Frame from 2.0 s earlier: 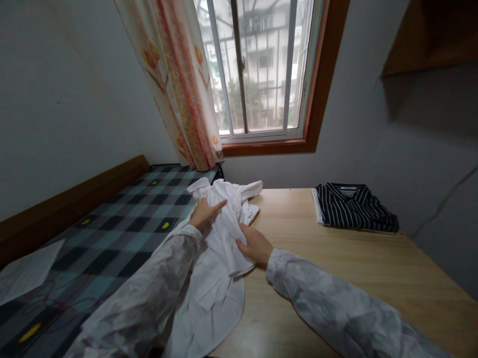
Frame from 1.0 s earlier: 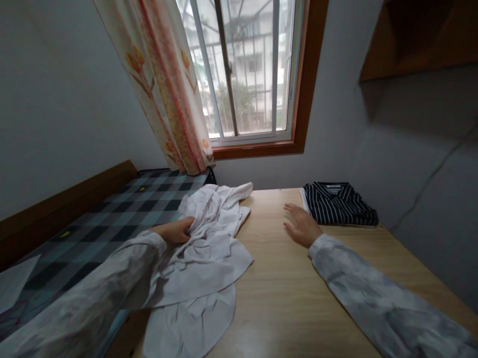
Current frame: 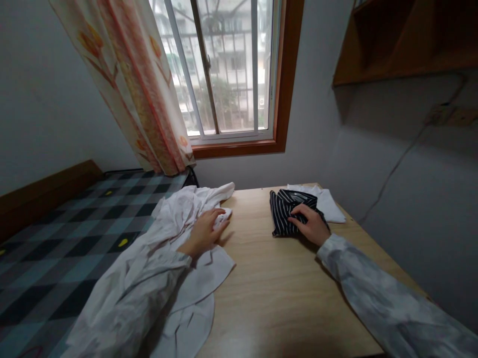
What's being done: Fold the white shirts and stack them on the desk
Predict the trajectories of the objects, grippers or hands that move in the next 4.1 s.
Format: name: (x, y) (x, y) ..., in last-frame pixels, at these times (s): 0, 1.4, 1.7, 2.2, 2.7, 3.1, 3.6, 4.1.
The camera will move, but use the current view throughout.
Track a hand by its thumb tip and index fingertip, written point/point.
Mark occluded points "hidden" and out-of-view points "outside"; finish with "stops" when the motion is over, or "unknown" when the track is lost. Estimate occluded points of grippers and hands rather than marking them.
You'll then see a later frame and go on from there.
black striped shirt: (293, 212) (273, 225) (259, 214) (245, 212) (267, 223) (267, 230) (292, 228) (302, 234)
left hand: (228, 223)/(229, 215) (253, 208)/(248, 211) (232, 196)/(228, 198) (206, 193)/(201, 196) (212, 205)/(205, 210) (209, 209)/(203, 216) (225, 212)/(227, 214) (236, 221)/(238, 223)
right hand: (290, 218)/(292, 217) (304, 242)/(305, 239) (303, 219)/(303, 222) (297, 219)/(297, 218) unknown

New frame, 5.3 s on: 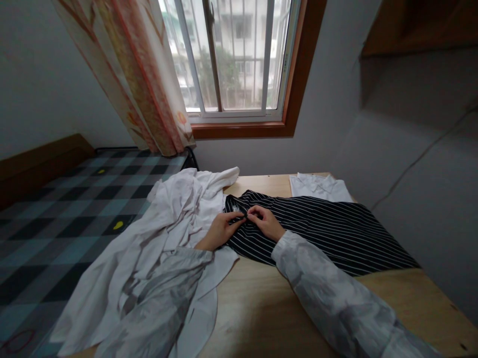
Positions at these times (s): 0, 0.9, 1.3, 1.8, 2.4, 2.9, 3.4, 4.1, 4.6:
left hand: (245, 221)/(247, 218) (233, 208)/(232, 210) (235, 210)/(233, 210) (247, 225)/(252, 222) (257, 227)/(259, 228) (248, 219)/(245, 223) (247, 219)/(246, 221) (256, 230)/(258, 230) (251, 224)/(252, 226)
right hand: (247, 215)/(247, 216) (265, 217)/(266, 214) (264, 229)/(264, 226) (263, 214)/(262, 218) (259, 217)/(259, 221) (272, 220)/(274, 218) (270, 223)/(269, 225) (262, 225)/(261, 227) (277, 212)/(278, 211)

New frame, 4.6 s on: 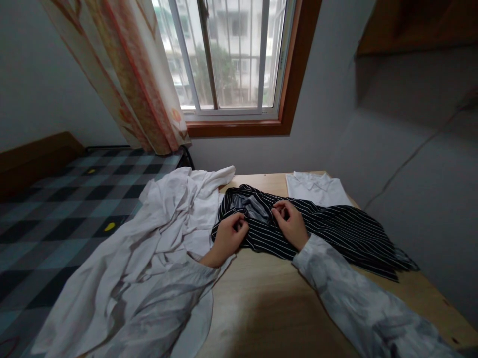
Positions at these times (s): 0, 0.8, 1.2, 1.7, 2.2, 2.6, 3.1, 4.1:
black striped shirt: (310, 225) (308, 227) (306, 227) (309, 229) (301, 216) (303, 216) (303, 219) (305, 221)
left hand: (247, 224)/(248, 225) (259, 231)/(256, 230) (257, 229)/(258, 231) (254, 233)/(255, 232) (251, 229)/(249, 231) (273, 235)/(267, 239) (274, 234)/(272, 237) (279, 238)/(281, 237)
right hand: (273, 211)/(274, 210) (265, 221)/(265, 226) (260, 223)/(259, 226) (268, 217)/(267, 220) (277, 238)/(278, 234) (279, 228)/(278, 231) stops

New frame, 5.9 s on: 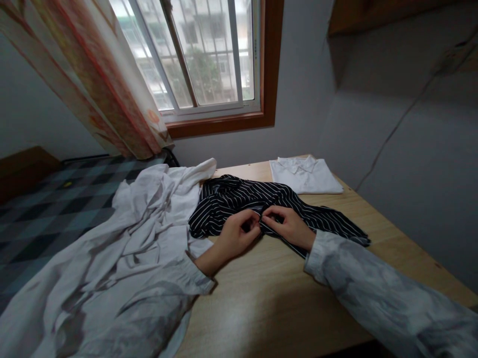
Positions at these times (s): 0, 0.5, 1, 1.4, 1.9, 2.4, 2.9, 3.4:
black striped shirt: (269, 202) (269, 200) (269, 201) (266, 203) (261, 205) (258, 204) (256, 204) (253, 207)
left hand: (258, 226)/(259, 228) (257, 227)/(258, 228) (259, 232)/(260, 233) (251, 221)/(249, 223) (245, 212)/(242, 216) (259, 223)/(254, 227) (259, 225)/(262, 223) (253, 232)/(254, 232)
right hand: (262, 218)/(262, 221) (263, 216)/(264, 220) (266, 213)/(267, 217) (278, 197)/(279, 201) (267, 226)/(276, 223) (265, 217)/(265, 218) (263, 219)/(262, 220) (293, 194)/(294, 197)

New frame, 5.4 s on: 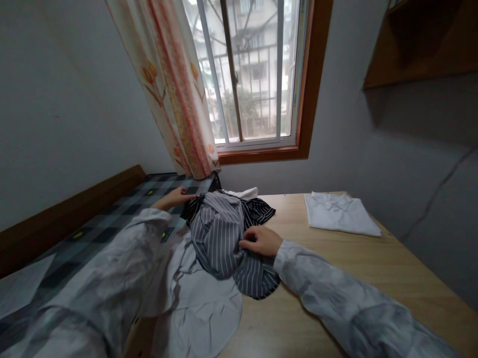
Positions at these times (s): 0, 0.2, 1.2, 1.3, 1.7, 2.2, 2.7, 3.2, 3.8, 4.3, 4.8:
black striped shirt: (228, 234) (228, 238) (219, 251) (219, 251) (213, 242) (208, 247) (208, 238) (202, 236) stops
white collared shirt: (340, 214) (340, 214) (340, 214) (340, 214) (340, 214) (340, 214) (340, 214) (338, 210) (317, 237) (309, 239) (303, 240)
left hand: (198, 194)/(188, 193) (202, 210)/(195, 211) unknown
right hand: (243, 242)/(245, 240) (242, 235)/(249, 223) (237, 225)/(239, 211) (242, 225)/(249, 207) (236, 226)/(234, 224) (233, 244)/(232, 240) (318, 226)/(323, 209) (342, 226)/(335, 223) (334, 238)/(333, 221) (323, 236)/(328, 214) (316, 229)/(321, 220)

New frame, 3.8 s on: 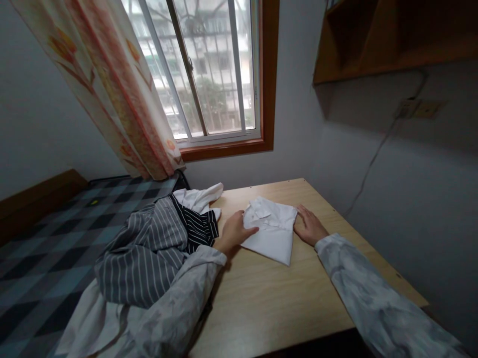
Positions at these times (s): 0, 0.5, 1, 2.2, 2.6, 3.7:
white collared shirt: (270, 228) (264, 231) (257, 232) (236, 225) (237, 224) (239, 230)
left hand: (257, 228)/(248, 215) (258, 228)/(245, 219) (251, 219)/(250, 218) (206, 209)/(205, 207) (206, 210)/(204, 208) (215, 224)/(214, 220)
right hand: (293, 224)/(292, 209) (284, 224)/(287, 203) (277, 219)/(281, 210) (283, 211)/(276, 205) (280, 219)/(278, 216) unknown

